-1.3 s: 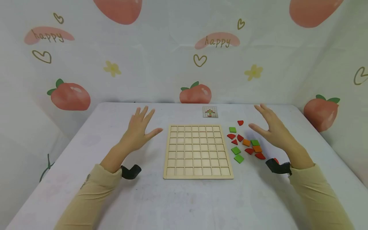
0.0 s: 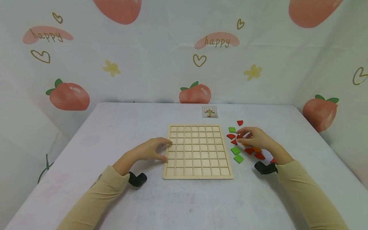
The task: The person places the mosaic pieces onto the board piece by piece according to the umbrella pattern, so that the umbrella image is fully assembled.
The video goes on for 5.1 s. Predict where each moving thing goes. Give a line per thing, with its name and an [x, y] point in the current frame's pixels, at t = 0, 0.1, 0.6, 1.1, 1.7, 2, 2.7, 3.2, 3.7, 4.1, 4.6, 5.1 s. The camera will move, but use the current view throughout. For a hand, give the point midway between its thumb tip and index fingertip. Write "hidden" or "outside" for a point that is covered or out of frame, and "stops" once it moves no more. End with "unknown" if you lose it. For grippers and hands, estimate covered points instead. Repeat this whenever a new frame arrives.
red triangle tile: [234, 142] [234, 142] [234, 142] [234, 142] [234, 142] [234, 139] [224, 136] [211, 134] [200, 135] [197, 134] stops
right hand: [237, 139] [236, 140] [234, 142] [233, 143] [234, 143] [234, 140] [224, 136] [211, 136] [200, 136] [195, 135] stops

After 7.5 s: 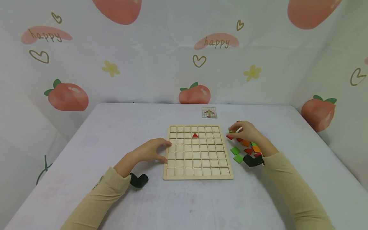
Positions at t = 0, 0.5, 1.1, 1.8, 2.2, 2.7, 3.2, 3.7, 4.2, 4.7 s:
red quarter-circle tile: [230, 137] [230, 137] [230, 136] [229, 135] [225, 135] [219, 135] [213, 137] [207, 138] [205, 138] [203, 139]
right hand: [229, 134] [231, 138] [230, 139] [230, 137] [225, 137] [219, 138] [213, 140] [207, 141] [204, 141] [203, 142]

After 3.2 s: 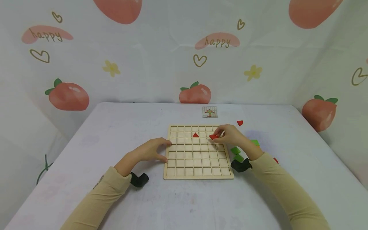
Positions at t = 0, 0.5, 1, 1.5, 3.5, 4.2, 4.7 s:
red quarter-circle tile: [213, 137] [207, 137] [205, 138] [204, 139] stops
right hand: [213, 140] [207, 140] [204, 141] [203, 142] [216, 135] [236, 133] [238, 138]

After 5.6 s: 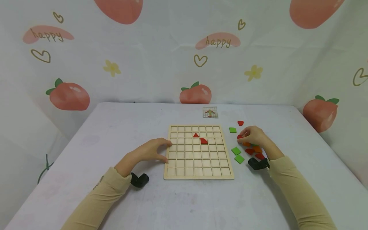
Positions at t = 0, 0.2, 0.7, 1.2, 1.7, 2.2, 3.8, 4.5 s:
red quarter-circle tile: [240, 137] [240, 137] [235, 137] [229, 138] [223, 140] [218, 144] [210, 147] [210, 147]
right hand: [239, 140] [238, 139] [233, 139] [228, 141] [221, 144] [217, 147] [209, 151] [209, 151]

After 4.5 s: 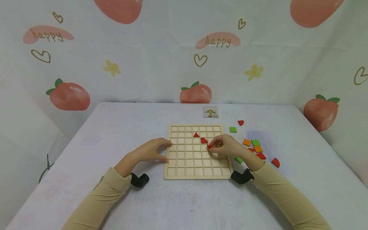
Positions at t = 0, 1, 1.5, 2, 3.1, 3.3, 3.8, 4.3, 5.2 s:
right hand: [209, 151] [214, 146] [214, 146] [213, 148] [231, 143] [234, 145] [237, 150] [238, 152] [235, 150]

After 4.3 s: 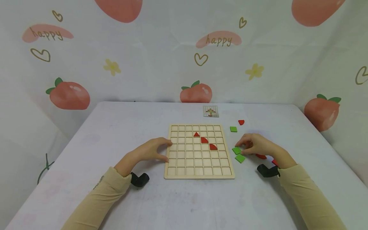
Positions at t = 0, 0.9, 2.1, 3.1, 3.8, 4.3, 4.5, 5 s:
green square tile: [237, 150] [234, 148] [217, 149] [210, 147] [207, 147] stops
right hand: [238, 152] [235, 150] [218, 151] [211, 149] [207, 149] stops

